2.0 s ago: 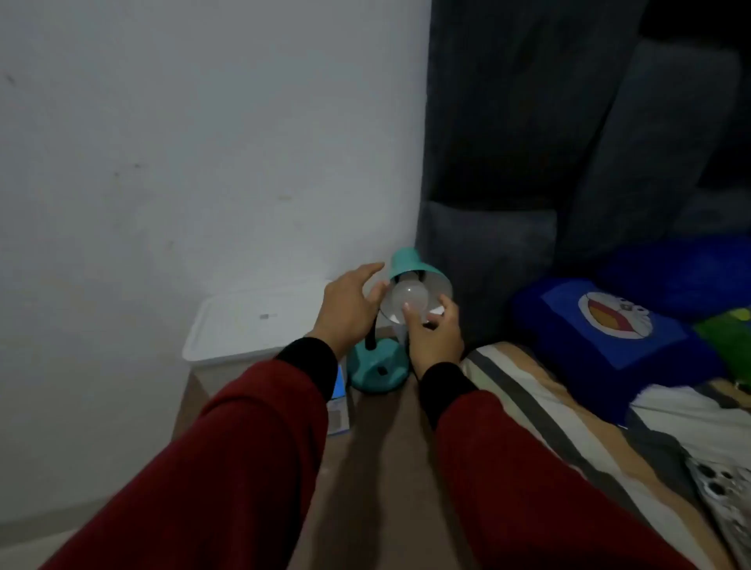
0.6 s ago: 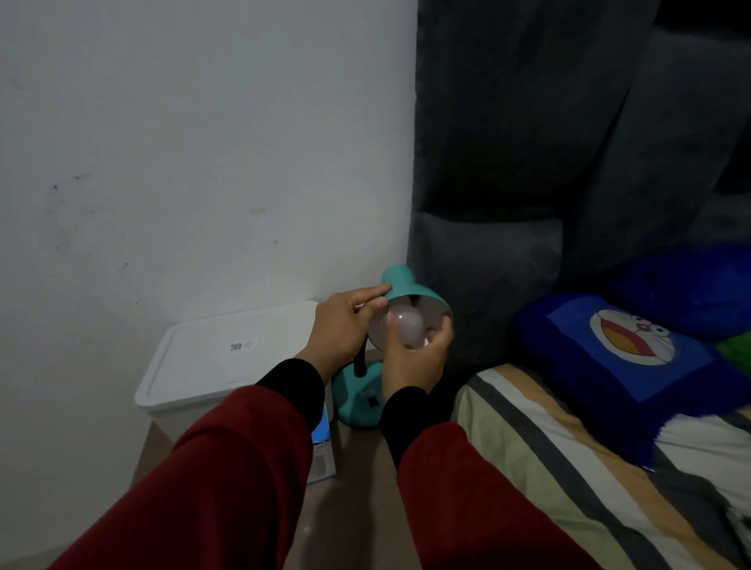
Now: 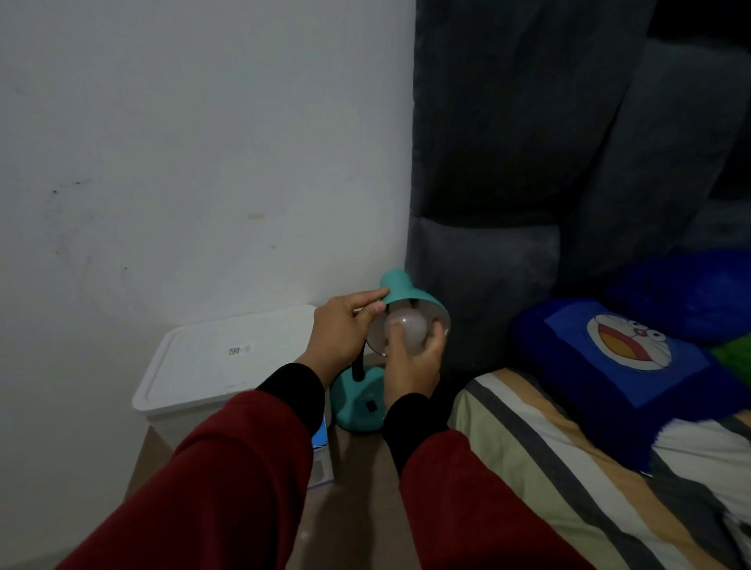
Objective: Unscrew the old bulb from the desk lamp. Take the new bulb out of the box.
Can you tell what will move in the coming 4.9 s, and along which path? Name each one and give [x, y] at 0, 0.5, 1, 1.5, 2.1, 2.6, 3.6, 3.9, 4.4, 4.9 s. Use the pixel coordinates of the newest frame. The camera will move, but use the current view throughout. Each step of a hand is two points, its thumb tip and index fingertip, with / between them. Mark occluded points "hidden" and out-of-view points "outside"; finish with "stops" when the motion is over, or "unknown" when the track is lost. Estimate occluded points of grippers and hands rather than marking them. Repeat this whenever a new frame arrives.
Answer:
white LED bulb: [406, 328] [407, 328] [409, 328] [408, 328] [407, 329] [413, 329] [383, 449] [369, 481] [351, 483] [351, 483]
blue and white bulb carton: [320, 451] [320, 451] [320, 451] [320, 451] [320, 451] [320, 451] [305, 451] [302, 448] stops
left hand: [380, 301]/[384, 285] [382, 300]/[386, 285] [382, 302]/[386, 286] [383, 302]/[387, 287] [383, 301]/[387, 287] [384, 302]/[388, 286] [306, 442]/[303, 417] [295, 454]/[293, 429] [295, 451]/[281, 419] [292, 448]/[271, 411]
right hand: [391, 321]/[431, 314] [385, 320]/[433, 313] [385, 330]/[431, 310] [386, 330]/[430, 311] [389, 318]/[430, 310] [388, 333]/[427, 306] [367, 471]/[382, 428] [372, 497]/[369, 462] [329, 464]/[343, 414] [313, 433]/[321, 415]

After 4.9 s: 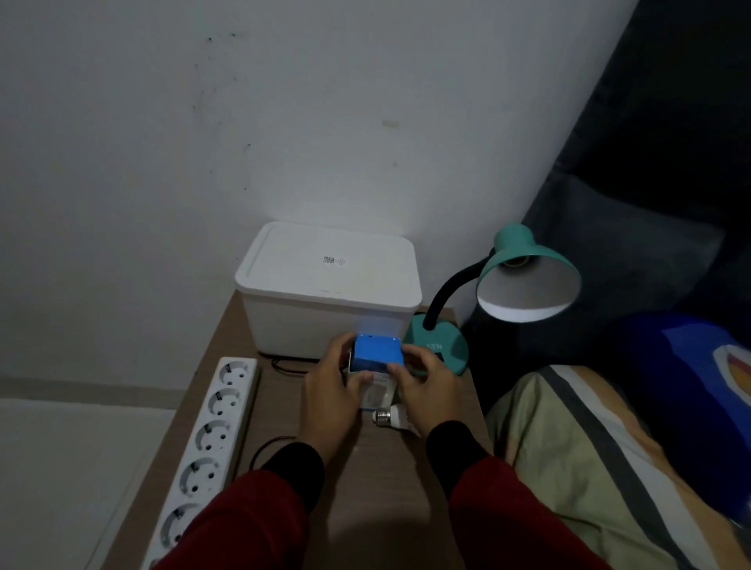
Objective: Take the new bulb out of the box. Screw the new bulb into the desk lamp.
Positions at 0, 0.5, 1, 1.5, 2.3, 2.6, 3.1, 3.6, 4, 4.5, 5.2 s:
white LED bulb: hidden [376, 349] [373, 353] [398, 360] [430, 347] [426, 353] [533, 335] [525, 292] [519, 286] [524, 288] [526, 287]
blue and white bulb carton: [377, 369] [374, 368] [372, 368] [373, 371] [374, 375] [375, 374] [390, 379] stops
left hand: [369, 369]/[357, 328] [372, 371]/[369, 305] [373, 367]/[369, 302] [373, 369]/[369, 303] [362, 360]/[363, 345] [364, 365]/[363, 350] [440, 280]/[443, 263] [508, 256]/[523, 241] stops
right hand: [392, 362]/[400, 348] [374, 360]/[384, 336] [367, 362]/[380, 330] [393, 362]/[389, 322] [436, 342]/[444, 317] [421, 347]/[432, 327] [516, 328]/[559, 333] [500, 286]/[543, 278] [500, 278]/[554, 281] [511, 277]/[546, 295] [514, 277]/[543, 298]

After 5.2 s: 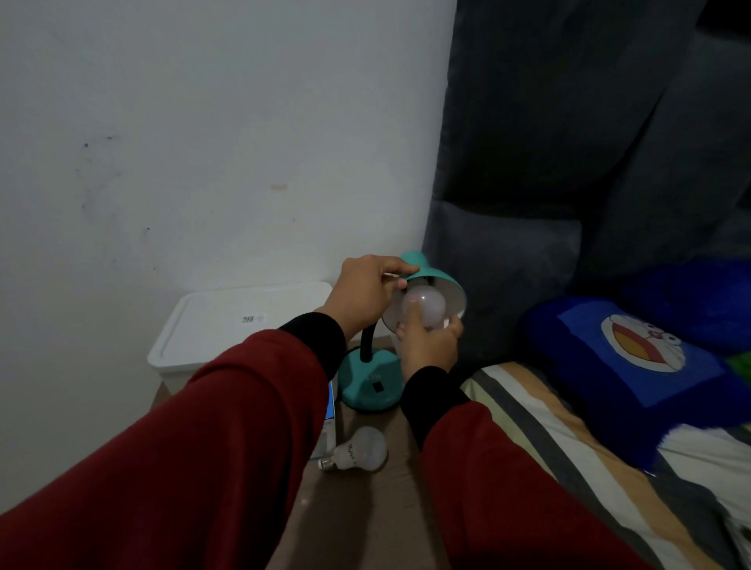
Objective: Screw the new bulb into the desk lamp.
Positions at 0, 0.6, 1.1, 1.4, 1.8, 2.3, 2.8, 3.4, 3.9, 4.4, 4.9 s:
left hand: [399, 282]/[409, 268] [398, 281]/[409, 267] [397, 280]/[410, 266] [397, 279]/[409, 266] [398, 280]/[411, 267] [398, 278]/[410, 265] [398, 278]/[410, 266] [398, 279]/[411, 266] [398, 280]/[411, 266] [398, 279]/[411, 266] [397, 285]/[393, 252]
right hand: [407, 300]/[444, 312] [415, 295]/[431, 312] [417, 295]/[428, 312] [418, 285]/[421, 312] [405, 294]/[441, 308] [405, 291]/[435, 308] [411, 294]/[432, 301] [411, 299]/[437, 296] [410, 296]/[450, 292] [409, 297]/[433, 292] [413, 321]/[439, 321]

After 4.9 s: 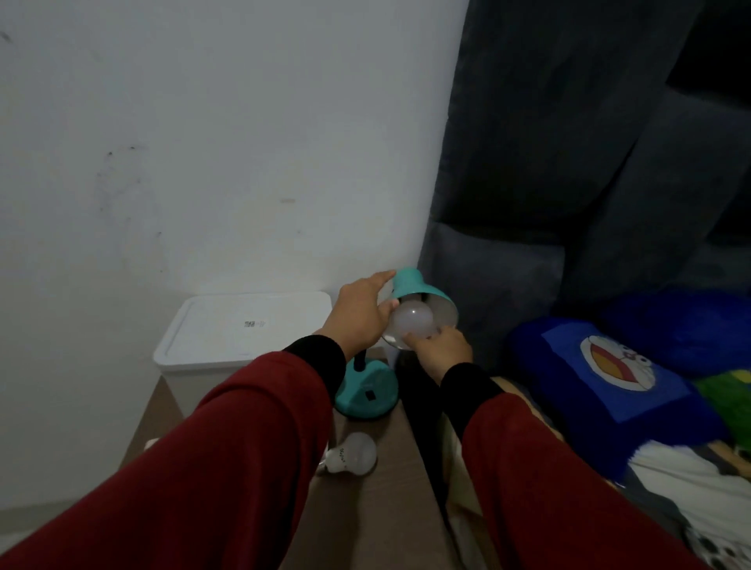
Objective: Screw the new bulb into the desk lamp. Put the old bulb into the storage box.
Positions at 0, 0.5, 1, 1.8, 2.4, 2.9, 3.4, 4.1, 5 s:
white storage box lid: [248, 327] [248, 327] [248, 327] [242, 320] [219, 317] [204, 561] outside outside outside
left hand: [395, 298]/[392, 267] [282, 357]/[274, 333] [202, 382]/[188, 329] [209, 352]/[188, 327] [186, 356]/[156, 322] outside/[128, 524] outside outside [231, 478]/[214, 475]
right hand: [408, 333]/[432, 334] [364, 387]/[387, 374] [287, 380]/[294, 329] [286, 351]/[305, 326] [280, 355]/[302, 326] outside/[329, 511] outside outside [336, 485]/[341, 434]

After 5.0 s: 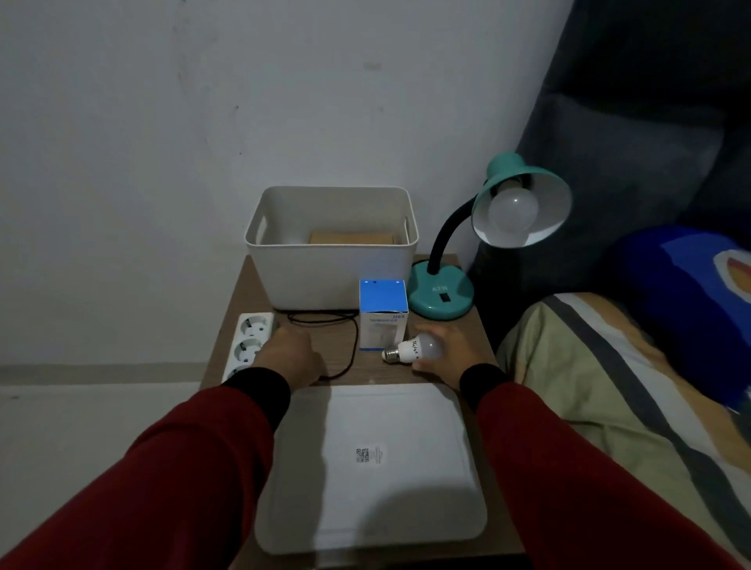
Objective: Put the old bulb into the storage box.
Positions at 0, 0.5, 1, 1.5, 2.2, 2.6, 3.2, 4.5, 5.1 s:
white LED bulb: [417, 349] [428, 298] [373, 188] [356, 232] [359, 225] [359, 225] [359, 225] [359, 225] hidden
white storage box lid: [370, 463] [370, 463] [370, 463] [370, 463] [370, 463] [370, 463] [363, 532] [346, 334] [325, 210]
left hand: [316, 352]/[300, 349] [296, 291]/[282, 278] [288, 187]/[281, 183] [304, 214]/[297, 211] [290, 188]/[287, 183] [251, 172]/[242, 171] [334, 478]/[296, 427] [308, 360]/[250, 303] [298, 227]/[254, 199]
right hand: [411, 372]/[416, 329] [420, 320]/[427, 281] [364, 202]/[374, 178] [350, 241]/[358, 220] [371, 212]/[388, 198] [390, 191]/[423, 175] [412, 479]/[444, 414] [415, 354]/[453, 311] [376, 229]/[403, 215]

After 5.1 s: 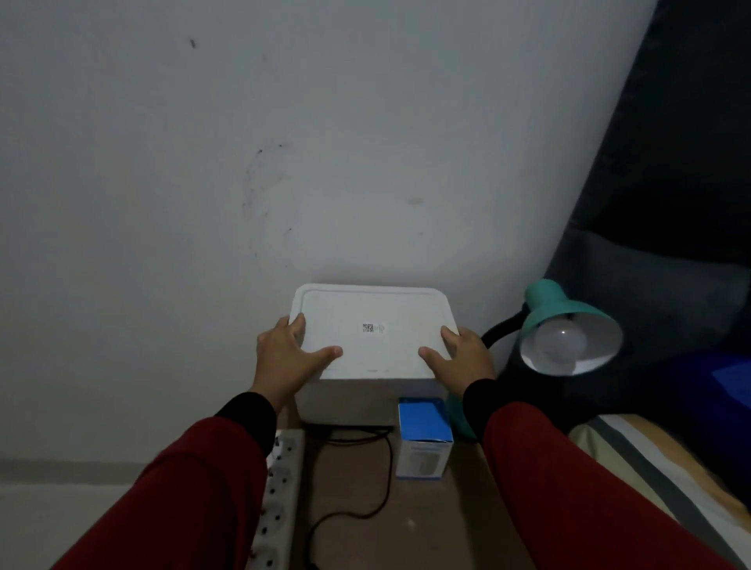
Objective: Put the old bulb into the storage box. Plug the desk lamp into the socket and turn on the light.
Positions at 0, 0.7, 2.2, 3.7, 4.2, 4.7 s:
black lamp plug with cord: outside outside outside [275, 553] [252, 567] [254, 569]
left hand: [342, 346]/[298, 313] [336, 328]/[302, 314] [217, 398]/[184, 416] outside/[238, 547] stops
right hand: [419, 348]/[443, 331] [414, 336]/[436, 336] [380, 417]/[409, 407] [273, 539]/[288, 465] [254, 562]/[251, 545] [258, 559]/[264, 536]

